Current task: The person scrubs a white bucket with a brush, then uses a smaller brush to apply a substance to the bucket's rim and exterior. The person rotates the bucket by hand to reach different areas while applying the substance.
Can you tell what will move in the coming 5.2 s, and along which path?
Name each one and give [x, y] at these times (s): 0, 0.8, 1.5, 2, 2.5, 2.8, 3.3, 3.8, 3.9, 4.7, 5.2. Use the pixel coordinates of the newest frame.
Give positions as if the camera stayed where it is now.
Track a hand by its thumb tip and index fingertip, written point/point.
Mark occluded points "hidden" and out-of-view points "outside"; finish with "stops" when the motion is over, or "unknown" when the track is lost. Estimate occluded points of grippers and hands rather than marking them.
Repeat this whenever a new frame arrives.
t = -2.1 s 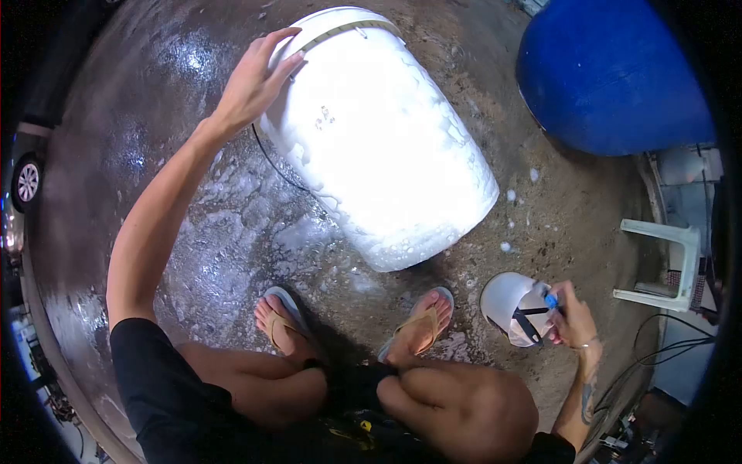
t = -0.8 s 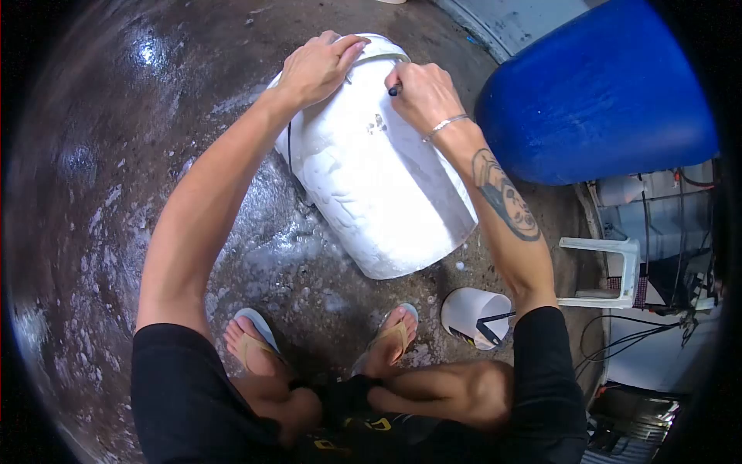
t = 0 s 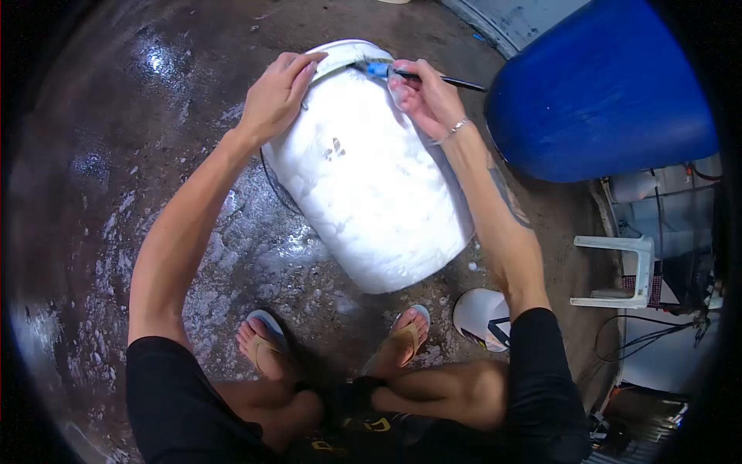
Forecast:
large white bucket: [369, 168] [368, 174] [364, 180] [365, 179] [364, 178] [365, 180] [383, 180] [381, 174] [381, 174] [384, 173] [368, 184]
black-handled brush with blue collar: [415, 77] [414, 85] [383, 104] [377, 92] [360, 100] [331, 146] [367, 134] [370, 103] [370, 107] [442, 81] [386, 84]
left hand: [309, 66]/[321, 54] [301, 70]/[314, 57] [290, 71]/[303, 59] [306, 66]/[322, 54] [316, 63]/[331, 51] [331, 58]/[341, 46] [377, 51]/[372, 42] [371, 52]/[370, 43] [373, 52]/[372, 42] [349, 52]/[349, 45] [323, 63]/[326, 60]
right hand: [410, 58]/[398, 63] [386, 69]/[371, 79] [354, 95]/[331, 105] [354, 77]/[337, 76] [338, 94]/[333, 90] [323, 118]/[325, 103] [373, 103]/[378, 89] [371, 79]/[388, 68] [379, 87]/[396, 76] [405, 71]/[395, 83] [361, 82]/[354, 96]

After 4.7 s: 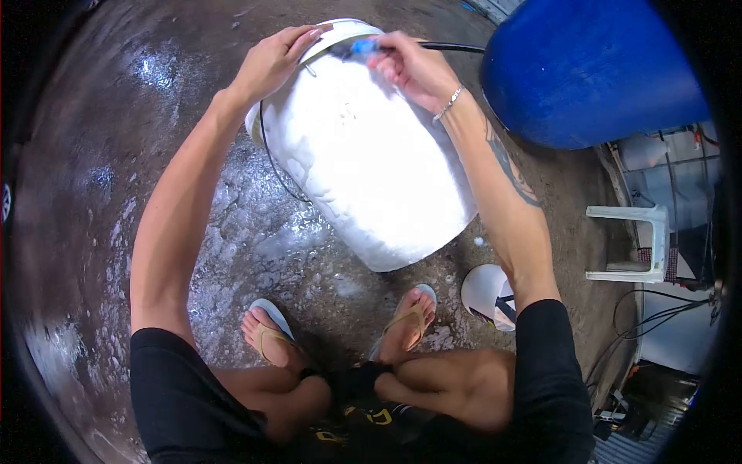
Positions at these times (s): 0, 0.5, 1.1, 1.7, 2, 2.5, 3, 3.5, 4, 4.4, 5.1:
large white bucket: [366, 148] [349, 161] [346, 163] [344, 165] [348, 164] [348, 159] [345, 160] [353, 154] [349, 154] [341, 162] [349, 156]
black-handled brush with blue collar: [412, 45] [350, 56] [350, 55] [386, 56] [364, 50] [350, 86] [353, 88] [363, 68] [397, 58] [363, 76] [384, 67]
left hand: [312, 32]/[315, 25] [285, 46]/[291, 43] unknown
right hand: [370, 41]/[361, 54] [322, 58]/[318, 73] [310, 58]/[308, 69] [346, 54]/[343, 63] [336, 52]/[332, 69] [335, 65]/[343, 51] [338, 61]/[335, 54] [360, 59]/[362, 33] [376, 45]/[376, 42] [342, 57]/[344, 53] [363, 57]/[370, 48]

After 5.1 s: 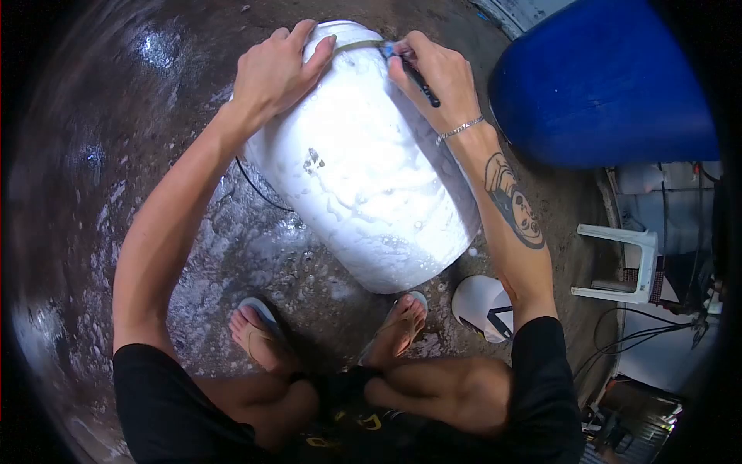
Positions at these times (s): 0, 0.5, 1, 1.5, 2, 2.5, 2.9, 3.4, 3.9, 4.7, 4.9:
large white bucket: [362, 160] [362, 165] [360, 167] [360, 171] [362, 170] [332, 179] [295, 194] [300, 188] [310, 188] [315, 190] [319, 189]
black-handled brush with blue collar: [410, 72] [409, 64] [400, 61] [416, 55] [451, 51] [493, 120] [535, 306] [525, 311] [505, 319] [392, 114] [386, 99]
left hand: [330, 40]/[308, 20] [326, 46]/[306, 24] [299, 56]/[286, 33] [304, 58]/[297, 31] [308, 55]/[301, 28] [230, 77]/[232, 57] [200, 60]/[215, 58] [229, 42]/[229, 57] [250, 51]/[253, 49] [278, 45]/[275, 44] [285, 42]/[284, 44]
right hand: [390, 58]/[398, 50] [388, 63]/[384, 52] [377, 58]/[374, 50] [399, 61]/[406, 59] [427, 50]/[424, 47] [467, 112]/[461, 108] [526, 303]/[526, 307] [480, 299]/[485, 298] [434, 389]/[418, 379] [359, 98]/[338, 91] [355, 80]/[343, 74]

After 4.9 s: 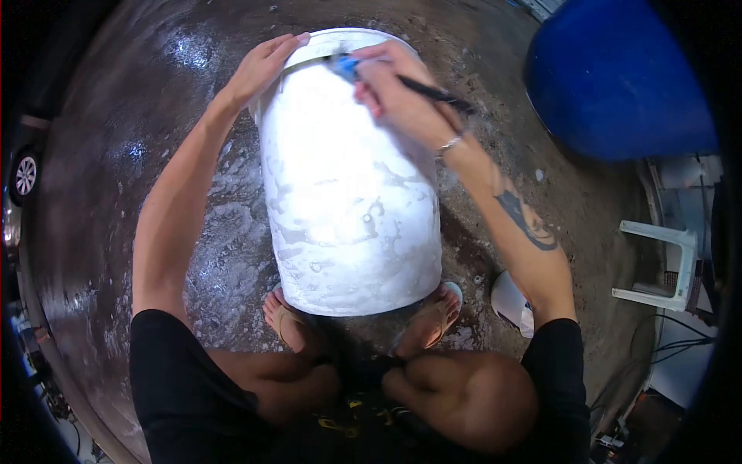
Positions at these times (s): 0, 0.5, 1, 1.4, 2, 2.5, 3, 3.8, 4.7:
large white bucket: [348, 174] [346, 174] [349, 175] [351, 173] [354, 175] [366, 173] [363, 171] [357, 169] [355, 174]
black-handled brush with blue collar: [401, 81] [425, 89] [377, 92] [380, 85] [403, 90] [424, 127] [422, 98] [446, 88] [442, 84]
left hand: [302, 37]/[304, 39] [296, 36]/[298, 44] [301, 35]/[303, 40] [293, 37]/[295, 40] [332, 26]/[324, 23] [352, 33]/[345, 34] [360, 26]/[349, 24] [362, 41]/[349, 33] [362, 48]/[352, 41]
right hand: [366, 65]/[357, 61] [384, 66]/[373, 71] [353, 69]/[362, 63] [358, 61]/[361, 61] [389, 64]/[372, 67] [421, 102]/[429, 98] [404, 79]/[407, 82] [417, 73]/[421, 78] [421, 74]/[425, 71]

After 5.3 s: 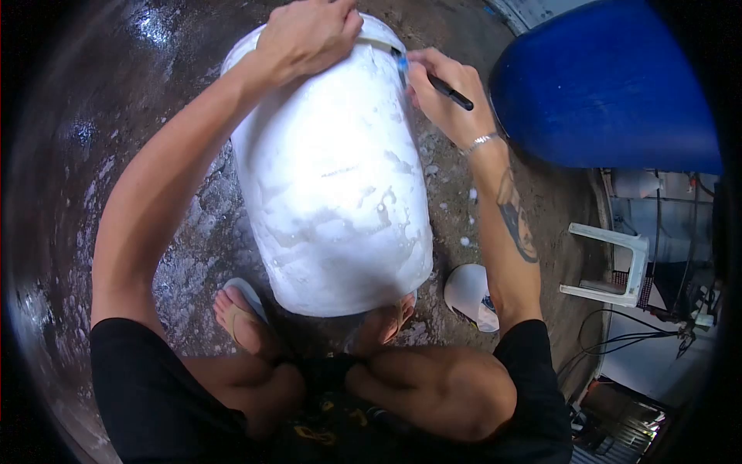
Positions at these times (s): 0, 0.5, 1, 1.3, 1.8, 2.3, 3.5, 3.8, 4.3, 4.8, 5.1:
large white bucket: [329, 166] [330, 167] [330, 169] [330, 171] [328, 172] [299, 171] [272, 179] stops
black-handled brush with blue collar: [431, 79] [433, 81] [439, 96] [451, 109] [450, 101] [427, 108] [284, 132] [289, 110] [322, 111] [279, 108] [282, 116]
left hand: [347, 34]/[342, 18] [352, 37]/[340, 27] [344, 35]/[333, 28] [348, 18]/[335, 16] [339, 22]/[327, 11] [278, 19]/[274, 12] [215, 31]/[221, 31] [215, 31]/[220, 30] [214, 34]/[221, 34] [219, 30]/[224, 30] [223, 29]/[228, 30]
right hand: [416, 70]/[417, 69] [412, 65]/[417, 69] [420, 78]/[423, 81] [430, 87]/[434, 88] [432, 89]/[427, 94] [416, 85]/[397, 76] [264, 111]/[252, 112] [265, 93]/[271, 96] [298, 88]/[296, 94] [264, 99]/[264, 100] [256, 105]/[251, 110]

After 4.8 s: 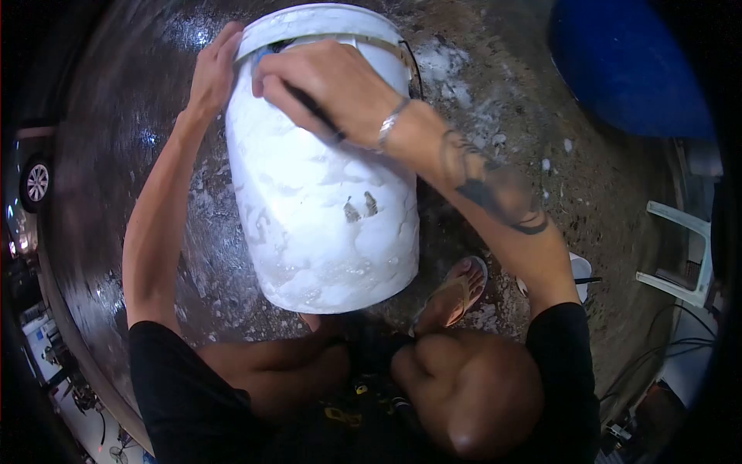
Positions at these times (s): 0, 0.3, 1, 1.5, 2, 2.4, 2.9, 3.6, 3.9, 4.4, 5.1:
large white bucket: [322, 160] [324, 160] [322, 159] [322, 161] [334, 163] [316, 160] [321, 161] [333, 164] [333, 166] [333, 166] [337, 161]
black-handled brush with blue collar: [297, 94] [301, 102] [358, 104] [338, 122] [409, 142] [410, 97] [419, 117] [474, 136] [446, 124] [444, 106] [455, 94]
left hand: [234, 33]/[243, 31] [236, 31]/[246, 30] [235, 34]/[246, 29] [229, 34]/[242, 33] [353, 27]/[346, 4] [300, 10]/[292, 1] [319, 9]/[309, 8] [360, 19]/[346, 11] [366, 15]/[350, 4] [366, 32]/[353, 16] [384, 26]/[368, 13]
right hand: [280, 89]/[281, 90] [269, 97]/[270, 101] [327, 94]/[332, 102] [292, 111]/[279, 118] [376, 131]/[354, 127] [384, 76]/[357, 85] [395, 86]/[389, 87] [437, 110]/[422, 115] [421, 95]/[421, 101] [427, 81]/[425, 90] [441, 72]/[435, 84]

